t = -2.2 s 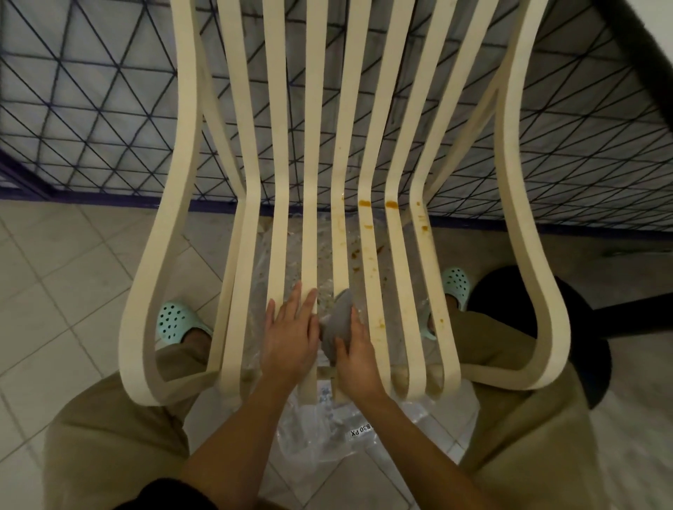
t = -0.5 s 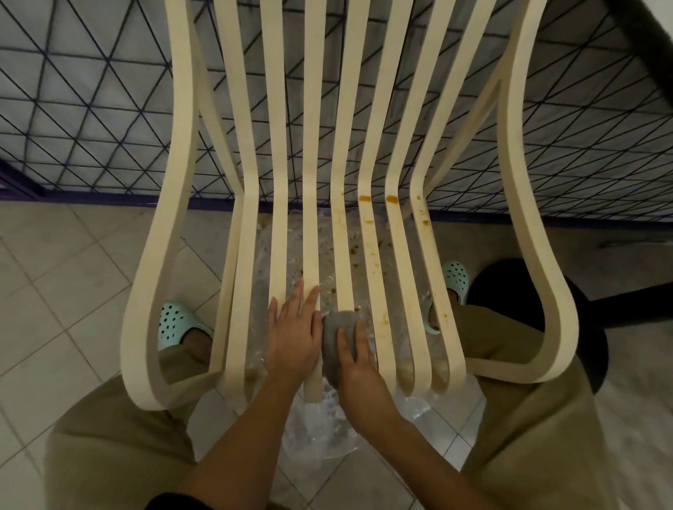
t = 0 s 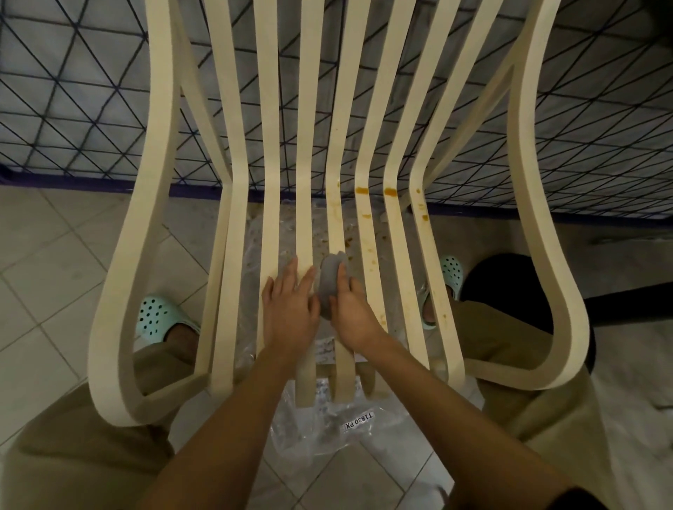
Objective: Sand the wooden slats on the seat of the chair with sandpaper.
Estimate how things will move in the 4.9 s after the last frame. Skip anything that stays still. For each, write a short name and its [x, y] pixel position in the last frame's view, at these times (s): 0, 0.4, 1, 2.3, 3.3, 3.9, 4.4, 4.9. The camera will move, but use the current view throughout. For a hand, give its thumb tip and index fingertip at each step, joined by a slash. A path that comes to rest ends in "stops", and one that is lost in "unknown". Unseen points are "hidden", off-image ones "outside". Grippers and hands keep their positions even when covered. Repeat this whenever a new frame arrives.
small gray sanding cloth: [330, 279] [330, 250] [328, 279] [326, 232] [326, 208] [330, 289] [336, 350] [395, 336]
left hand: [312, 293]/[310, 267] [315, 264]/[309, 236] [314, 267]/[308, 241] [315, 263]/[307, 235] [315, 262]/[308, 235] [312, 317]/[306, 281] [317, 346]/[308, 306] [328, 352]/[329, 310]
right hand: [332, 294]/[342, 260] [330, 264]/[345, 235] [325, 301]/[341, 264] [328, 249]/[341, 215] [327, 225]/[341, 193] [328, 306]/[346, 272] [320, 363]/[330, 347] [406, 357]/[407, 315]

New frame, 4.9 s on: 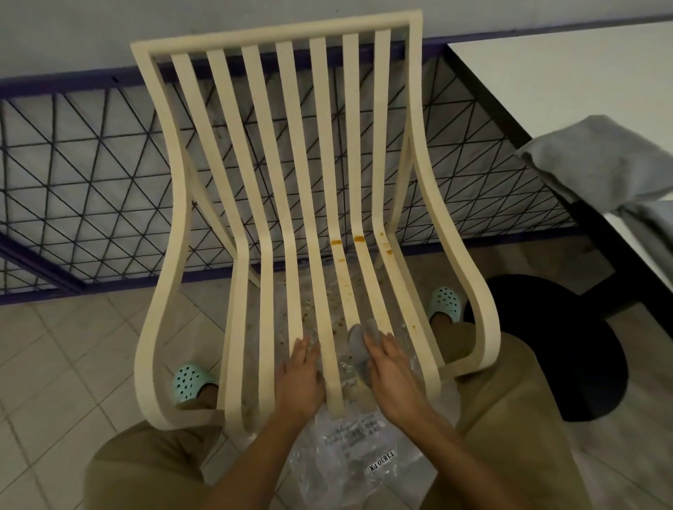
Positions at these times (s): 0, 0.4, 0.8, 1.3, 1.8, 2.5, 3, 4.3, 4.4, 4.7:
small gray sanding cloth: [360, 342] [351, 362] [350, 344] [343, 316] [338, 291] [330, 249] [339, 262] [347, 320] [347, 322] [343, 298]
left hand: [317, 370]/[314, 336] [322, 350]/[318, 324] [327, 324]/[322, 303] [325, 303]/[322, 287] [325, 302]/[320, 283] [325, 303]/[319, 280] [322, 302]/[317, 281] [324, 302]/[318, 284] [324, 302]/[318, 284] [321, 296]/[319, 283]
right hand: [372, 358]/[367, 323] [350, 377]/[364, 340] [354, 361]/[363, 322] [341, 331]/[352, 300] [339, 302]/[346, 274] [334, 260]/[338, 235] [331, 271]/[337, 254] [351, 335]/[347, 313] [349, 337]/[351, 312] [342, 305]/[354, 283]

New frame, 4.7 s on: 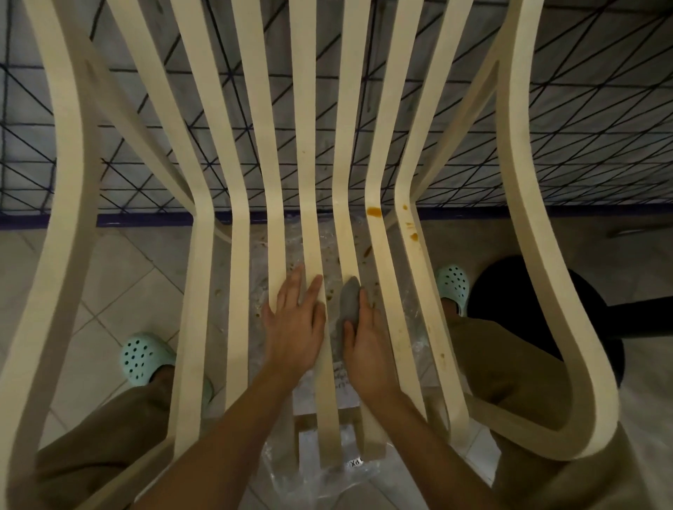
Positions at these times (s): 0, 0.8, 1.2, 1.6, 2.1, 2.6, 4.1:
small gray sanding cloth: [349, 306] [338, 204] [341, 219] [352, 278] [349, 399] [396, 416] [378, 310]
left hand: [319, 300]/[316, 276] [317, 269]/[311, 242] [316, 270]/[311, 242] [317, 275]/[309, 247] [315, 353]/[309, 309] [314, 388]/[311, 341] [355, 335]/[347, 299]
right hand: [348, 317]/[366, 284] [340, 202]/[344, 200] [338, 220]/[345, 213] [344, 284]/[355, 265] [349, 401]/[359, 375] [397, 428]/[400, 393] [371, 317]/[378, 321]

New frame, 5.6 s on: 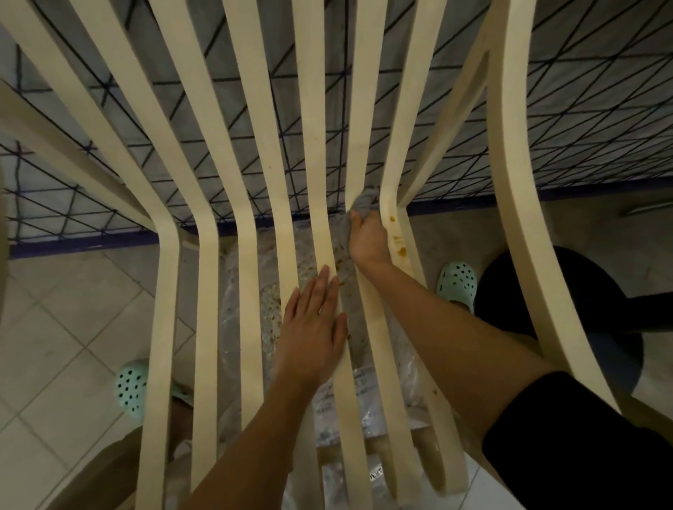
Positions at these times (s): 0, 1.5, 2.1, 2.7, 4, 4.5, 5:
small gray sanding cloth: [362, 206] [404, 436] [389, 370] [370, 262] [385, 390] [425, 414] [421, 374]
left hand: [341, 311]/[333, 276] [349, 402]/[331, 352] [341, 360]/[329, 319] [336, 284]/[324, 249] [356, 403]/[322, 357] [361, 429]/[323, 381] [359, 395]/[335, 349]
right hand: [356, 209]/[358, 216] [396, 447]/[401, 453] [383, 382]/[387, 389] [361, 279]/[366, 272] [385, 406]/[391, 388] [439, 434]/[449, 384] [428, 397]/[448, 351]

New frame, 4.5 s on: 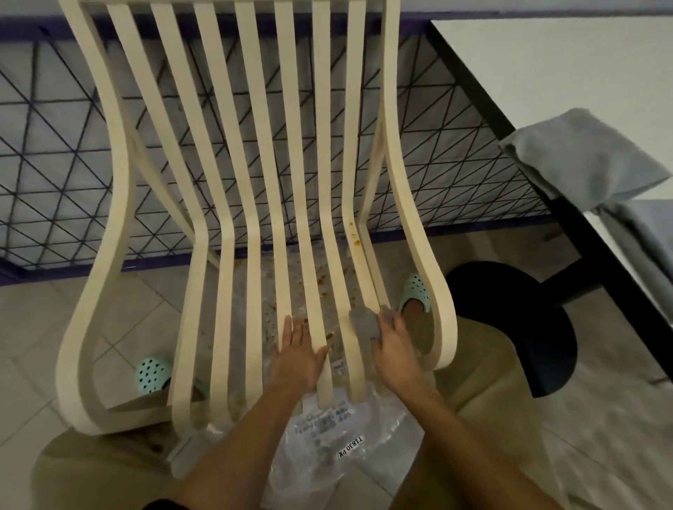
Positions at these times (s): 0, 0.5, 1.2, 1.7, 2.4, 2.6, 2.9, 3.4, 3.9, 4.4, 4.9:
small gray sanding cloth: [366, 327] [368, 312] [352, 260] [348, 218] [359, 258] [364, 282] [376, 328] [374, 317] [361, 266] [349, 222] [349, 227]
left hand: [326, 343]/[302, 319] [325, 324]/[310, 296] [322, 279]/[313, 251] [326, 278]/[314, 252] [323, 286]/[312, 256] [324, 303]/[312, 273] [325, 322]/[312, 291] [319, 335]/[312, 297] [323, 307]/[311, 267] stops
right hand: [374, 337]/[381, 309] [372, 327]/[385, 297] [359, 272]/[371, 247] [344, 224]/[364, 215] [356, 264]/[364, 272] [363, 289]/[370, 296] [371, 336]/[378, 339] [371, 324]/[378, 329] [358, 271]/[365, 278] [352, 229]/[356, 231] [351, 236]/[357, 240]

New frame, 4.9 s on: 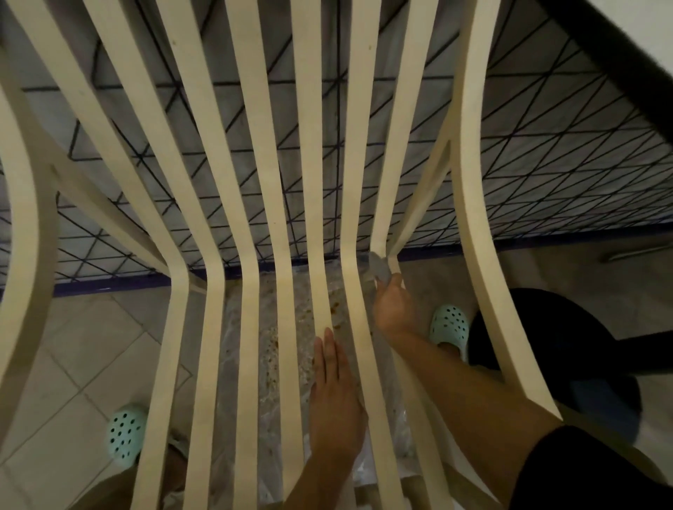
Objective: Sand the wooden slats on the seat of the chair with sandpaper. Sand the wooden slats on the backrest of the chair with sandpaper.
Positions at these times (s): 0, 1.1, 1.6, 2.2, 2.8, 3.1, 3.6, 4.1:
small gray sanding cloth: [379, 268] [418, 415] [312, 405] outside [79, 66] [155, 175] [90, 63] [178, 221]
left hand: [345, 392]/[336, 339] [308, 438]/[319, 418] [147, 368]/[180, 357] outside [2, 145]/[41, 148] [33, 154]/[61, 162] [61, 186]/[58, 167] [63, 191]/[61, 184]
right hand: [382, 282]/[388, 284] [418, 437]/[417, 409] [299, 374]/[288, 368] [15, 34]/outside [70, 132]/[78, 125] [140, 216]/[138, 217] [96, 108]/[66, 106] [164, 249]/[164, 250]

